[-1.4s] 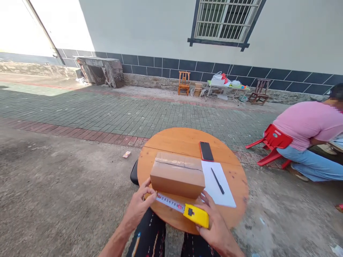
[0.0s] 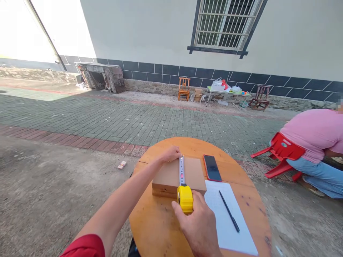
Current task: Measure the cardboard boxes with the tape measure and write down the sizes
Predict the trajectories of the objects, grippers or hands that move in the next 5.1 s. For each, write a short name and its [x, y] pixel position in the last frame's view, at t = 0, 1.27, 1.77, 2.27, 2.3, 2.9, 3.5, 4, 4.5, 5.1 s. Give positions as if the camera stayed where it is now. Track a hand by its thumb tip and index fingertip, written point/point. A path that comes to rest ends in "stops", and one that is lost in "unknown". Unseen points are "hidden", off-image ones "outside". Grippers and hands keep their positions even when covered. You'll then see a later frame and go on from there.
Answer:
yellow tape measure: [185, 198] [190, 215] [194, 221] [203, 212] [203, 212] [185, 186] [177, 183] stops
black pen: [229, 211] [229, 211] [229, 211] [229, 211] [229, 211] [229, 211] [229, 211] [229, 211] [244, 207] outside
left hand: [185, 155]/[183, 152] [174, 161]/[172, 166] [174, 162]/[173, 167] [176, 158]/[174, 165] [177, 161]/[175, 167] unknown
right hand: [178, 199]/[185, 197] [185, 221]/[195, 209] unknown

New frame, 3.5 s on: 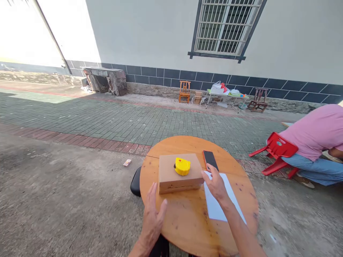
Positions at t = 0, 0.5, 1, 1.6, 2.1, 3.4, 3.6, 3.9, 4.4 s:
black pen: [223, 191] [223, 191] [238, 191] outside [256, 231] [231, 207] stops
left hand: [162, 201]/[157, 186] [158, 191]/[149, 180] outside/[207, 255] [229, 246]/[228, 224] [225, 253]/[226, 228] [213, 230]/[219, 218] stops
right hand: [202, 172]/[203, 165] [215, 191]/[210, 186] [244, 202]/[239, 199] outside [250, 223]/[241, 217] [221, 198]/[219, 201] stops

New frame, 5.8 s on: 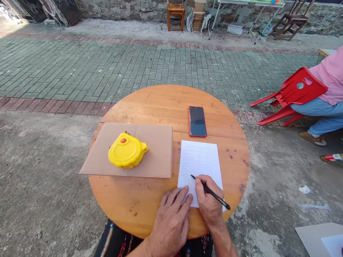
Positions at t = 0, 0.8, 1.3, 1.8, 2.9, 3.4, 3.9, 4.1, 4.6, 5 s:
black pen: [211, 191] [210, 192] [214, 193] [213, 192] [213, 193] [215, 193] [214, 192] [214, 192] [220, 194] [217, 192]
right hand: [200, 178]/[196, 180] [199, 179]/[195, 181] [202, 179]/[198, 181] [201, 179]/[197, 181] [202, 179]/[198, 182] [204, 179]/[200, 181] stops

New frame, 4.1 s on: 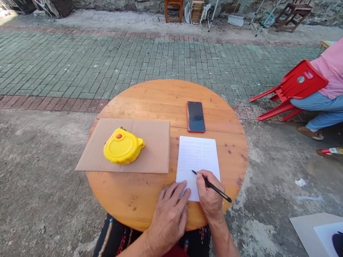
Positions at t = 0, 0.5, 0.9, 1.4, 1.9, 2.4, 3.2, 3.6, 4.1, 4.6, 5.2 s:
brown cardboard box: [128, 146] [128, 146] [128, 146] [128, 146] [128, 146] [128, 146] [128, 146] [128, 146] [128, 146] [137, 157] [140, 159]
black pen: [212, 186] [218, 188] [215, 186] [213, 185] [214, 186] [226, 186] [217, 199] [210, 182] [196, 183] [184, 184] [208, 188]
left hand: [182, 204]/[191, 191] [181, 204]/[191, 192] [181, 204]/[191, 191] [181, 204]/[191, 191] [181, 203]/[191, 191] [182, 204]/[191, 191] [182, 205]/[191, 197] [162, 227]/[173, 222] [78, 186]/[73, 166] [91, 171]/[103, 153] [99, 181]/[112, 164]
right hand: [201, 174]/[197, 176] [205, 174]/[202, 176] [203, 173]/[199, 176] [202, 173]/[198, 175] [202, 173]/[199, 176] [211, 172]/[208, 172] [213, 191]/[210, 179] [215, 182]/[204, 167] [192, 179]/[190, 162] [173, 177]/[175, 159] [210, 188]/[203, 171]

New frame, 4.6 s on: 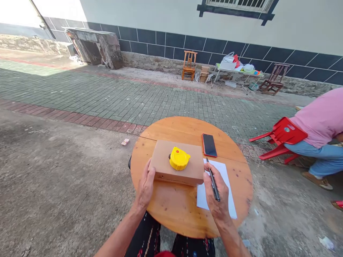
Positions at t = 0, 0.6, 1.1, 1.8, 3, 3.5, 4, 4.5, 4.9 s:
black pen: [213, 180] [224, 199] [209, 182] [209, 182] [209, 182] [209, 182] [209, 182] [209, 182] [212, 180]
left hand: [152, 166]/[153, 158] [151, 176]/[154, 169] stops
right hand: [206, 175]/[205, 165] [226, 199]/[220, 184] [222, 185]/[211, 176] [221, 215]/[218, 202] unknown

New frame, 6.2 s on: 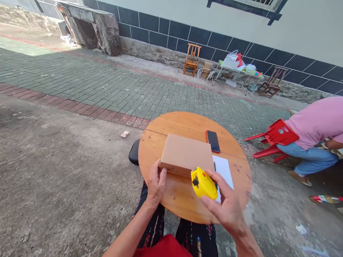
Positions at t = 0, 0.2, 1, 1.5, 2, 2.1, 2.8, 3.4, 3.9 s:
yellow tape measure: [204, 184] [192, 201] [195, 199] [195, 199] [201, 206] [208, 211] [221, 218] [231, 145] [236, 147]
left hand: [163, 168]/[163, 161] [163, 168]/[162, 161] [166, 166]/[163, 155] [166, 157]/[163, 146] [168, 179]/[162, 167] [180, 196]/[177, 189] [185, 196]/[175, 203] [174, 133]/[167, 136] [175, 135]/[168, 139]
right hand: [201, 192]/[203, 171] [192, 212]/[192, 192] [213, 179]/[214, 167] [217, 176]/[216, 167] [204, 211]/[196, 194] [222, 211]/[201, 200] [217, 224]/[213, 207] [229, 147]/[228, 142] [233, 151]/[233, 145]

